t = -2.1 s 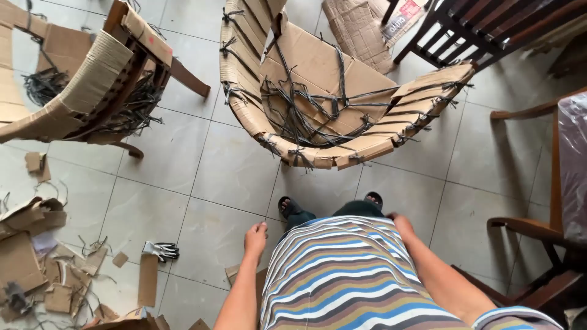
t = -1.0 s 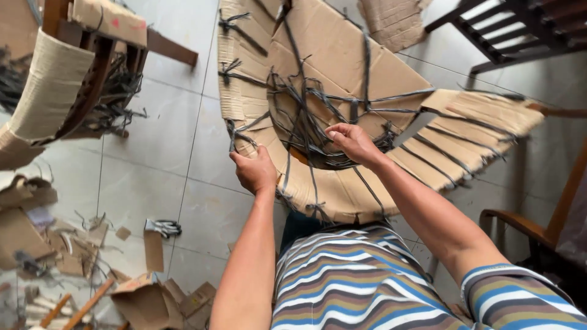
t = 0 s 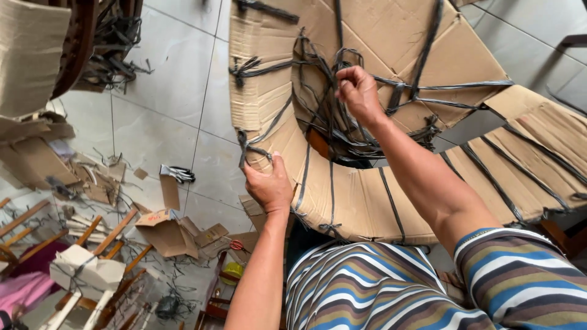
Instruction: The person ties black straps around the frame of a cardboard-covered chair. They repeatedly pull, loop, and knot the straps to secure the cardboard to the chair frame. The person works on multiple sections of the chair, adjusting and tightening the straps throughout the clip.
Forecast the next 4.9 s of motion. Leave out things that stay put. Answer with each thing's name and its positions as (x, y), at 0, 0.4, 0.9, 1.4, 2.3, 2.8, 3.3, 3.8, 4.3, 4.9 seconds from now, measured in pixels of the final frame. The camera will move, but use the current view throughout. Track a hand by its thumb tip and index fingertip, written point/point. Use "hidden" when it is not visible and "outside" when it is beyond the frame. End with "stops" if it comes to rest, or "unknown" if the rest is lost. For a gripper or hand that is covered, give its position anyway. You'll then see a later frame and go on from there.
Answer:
black strap: (338, 96) (322, 126) (306, 131) (310, 136) (264, 149) (284, 170) (269, 204) (254, 207) (257, 218) (263, 194)
left hand: (276, 154)/(250, 155) (273, 157)/(248, 156) (248, 165)/(259, 169) (307, 129)/(311, 129) (216, 161)/(224, 157) (222, 179)/(235, 179) (267, 217)/(272, 216) (205, 215)/(213, 214) (260, 225)/(260, 226) (256, 189)/(263, 190)
right hand: (343, 83)/(337, 74) (324, 130)/(321, 123) (310, 136)/(305, 130) (302, 147)/(301, 151) (335, 144)/(339, 152) (335, 171)/(338, 171) (275, 217)/(257, 199) (299, 201)/(286, 189) (245, 218)/(248, 225) (271, 206)/(261, 207)

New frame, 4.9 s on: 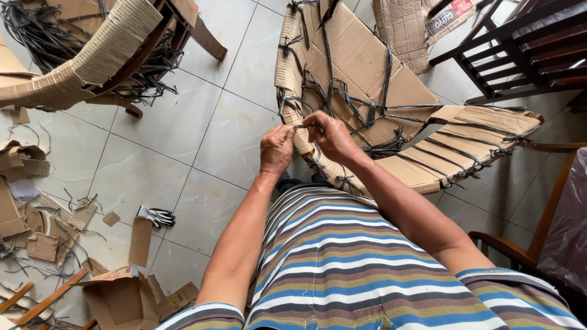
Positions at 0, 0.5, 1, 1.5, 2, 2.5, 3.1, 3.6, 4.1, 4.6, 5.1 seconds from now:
black strap: (302, 126) (316, 117) (317, 126) (316, 123) (304, 124) (298, 126) (294, 130) (294, 139) (298, 133) (294, 133) (290, 137)
left hand: (293, 128)/(297, 132) (310, 118)/(313, 123) (318, 131)/(319, 132) (313, 122)/(313, 129) (299, 121)/(300, 129) (292, 119)/(293, 130) (291, 117)/(290, 127) (295, 144)/(293, 138) (296, 140)/(293, 140) (292, 139)/(296, 141) (271, 134)/(276, 134)
right hand: (310, 130)/(304, 128) (326, 128)/(332, 130) (321, 128)/(322, 128) (324, 120)/(323, 122) (326, 119)/(322, 103) (301, 131)/(302, 119) (299, 136)/(300, 137) (298, 135)/(297, 137) (298, 135)/(298, 132) (299, 129)/(301, 128) (298, 130)/(300, 130)

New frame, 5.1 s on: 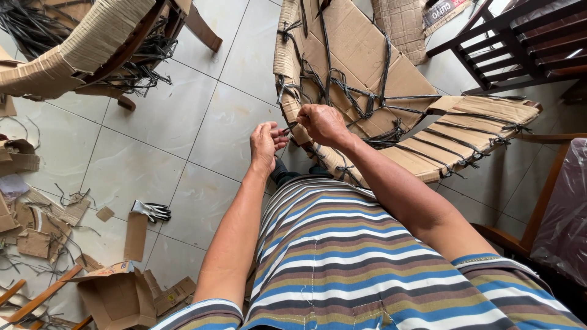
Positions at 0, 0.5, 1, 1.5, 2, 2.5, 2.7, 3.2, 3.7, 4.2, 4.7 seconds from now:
black strap: (291, 127) (292, 122) (294, 120) (296, 121) (298, 121) (304, 119) (309, 118) (303, 114) (292, 113) stops
left hand: (271, 124)/(276, 125) (288, 125)/(285, 122) (289, 118)/(295, 125) (275, 119)/(283, 121) (287, 128)/(284, 128) (293, 125)/(289, 131) (296, 114)/(299, 120) (305, 119)/(305, 116) (304, 120)/(301, 122) (296, 112)/(294, 111) (295, 120)/(286, 103)
right hand: (299, 120)/(301, 120) (298, 120)/(300, 119) (296, 119)/(298, 119) (308, 118)/(310, 117) (314, 118)/(314, 119) (329, 117)/(330, 118) (338, 116)/(340, 120) (305, 115)/(307, 115) (301, 107)/(298, 102) (301, 113)/(300, 114) (299, 114)/(299, 111)

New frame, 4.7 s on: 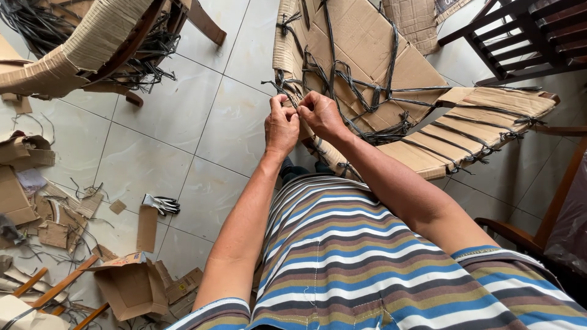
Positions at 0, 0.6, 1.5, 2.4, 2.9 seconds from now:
black strap: (293, 105) (291, 105) (295, 116) stops
left hand: (295, 116)/(285, 98) (294, 119)/(287, 97) (290, 123)/(288, 117) (295, 125)/(293, 128) (290, 131)/(287, 133)
right hand: (299, 109)/(299, 106) (300, 114)/(296, 111) (298, 116)/(299, 120) (300, 113)/(304, 113) (301, 108)/(308, 111)

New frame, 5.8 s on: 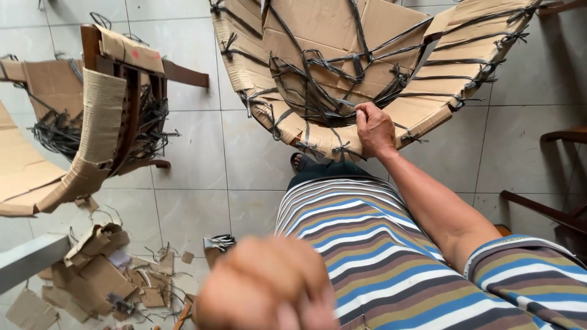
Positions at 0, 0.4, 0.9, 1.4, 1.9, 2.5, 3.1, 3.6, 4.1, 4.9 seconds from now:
black strap: (347, 105) (344, 101) (338, 93) (327, 65) (324, 58) (291, 87) (256, 129) (250, 133) (215, 146) (221, 153)
left hand: (277, 311)/(280, 323) (288, 164)/(290, 174) (261, 100)/(230, 102) (263, 104)/(235, 105) (260, 97)/(235, 103) (262, 102)/(235, 101) (228, 148)/(235, 135) (223, 143)/(229, 143) (191, 132)/(198, 136) (217, 168)/(216, 167)
right hand: (359, 110)/(356, 111) (355, 114)/(352, 112) (347, 92)/(345, 89) (329, 84)/(326, 76) (332, 71)/(330, 67) (295, 96)/(289, 87) (230, 147)/(221, 143) (224, 139)/(217, 131) (215, 147)/(215, 152) (218, 140)/(226, 150)

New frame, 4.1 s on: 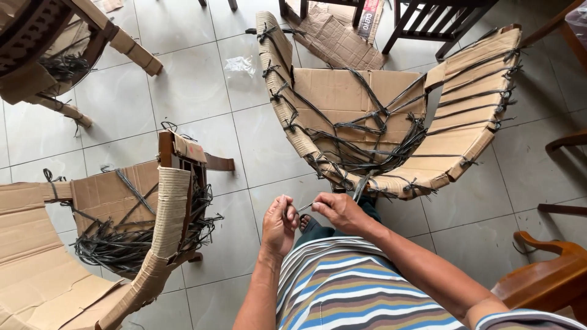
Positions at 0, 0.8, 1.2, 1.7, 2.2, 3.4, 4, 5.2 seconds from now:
black strap: (310, 205) (319, 209) (320, 208) (323, 209) (322, 194) (360, 129) (317, 138) (327, 135)
left hand: (284, 197)/(290, 200) (313, 227)/(310, 227) (310, 222)/(304, 226) (314, 225)/(320, 227) (308, 205)/(310, 214) (251, 162)/(256, 170) (277, 170)/(280, 173) (265, 165)/(265, 178)
right hand: (314, 205)/(313, 210) (323, 196)/(330, 204) (329, 194)/(336, 203) (332, 193)/(338, 200) (336, 180)/(341, 183) (377, 130)/(378, 130) (331, 139)/(331, 141) (341, 125)/(345, 135)

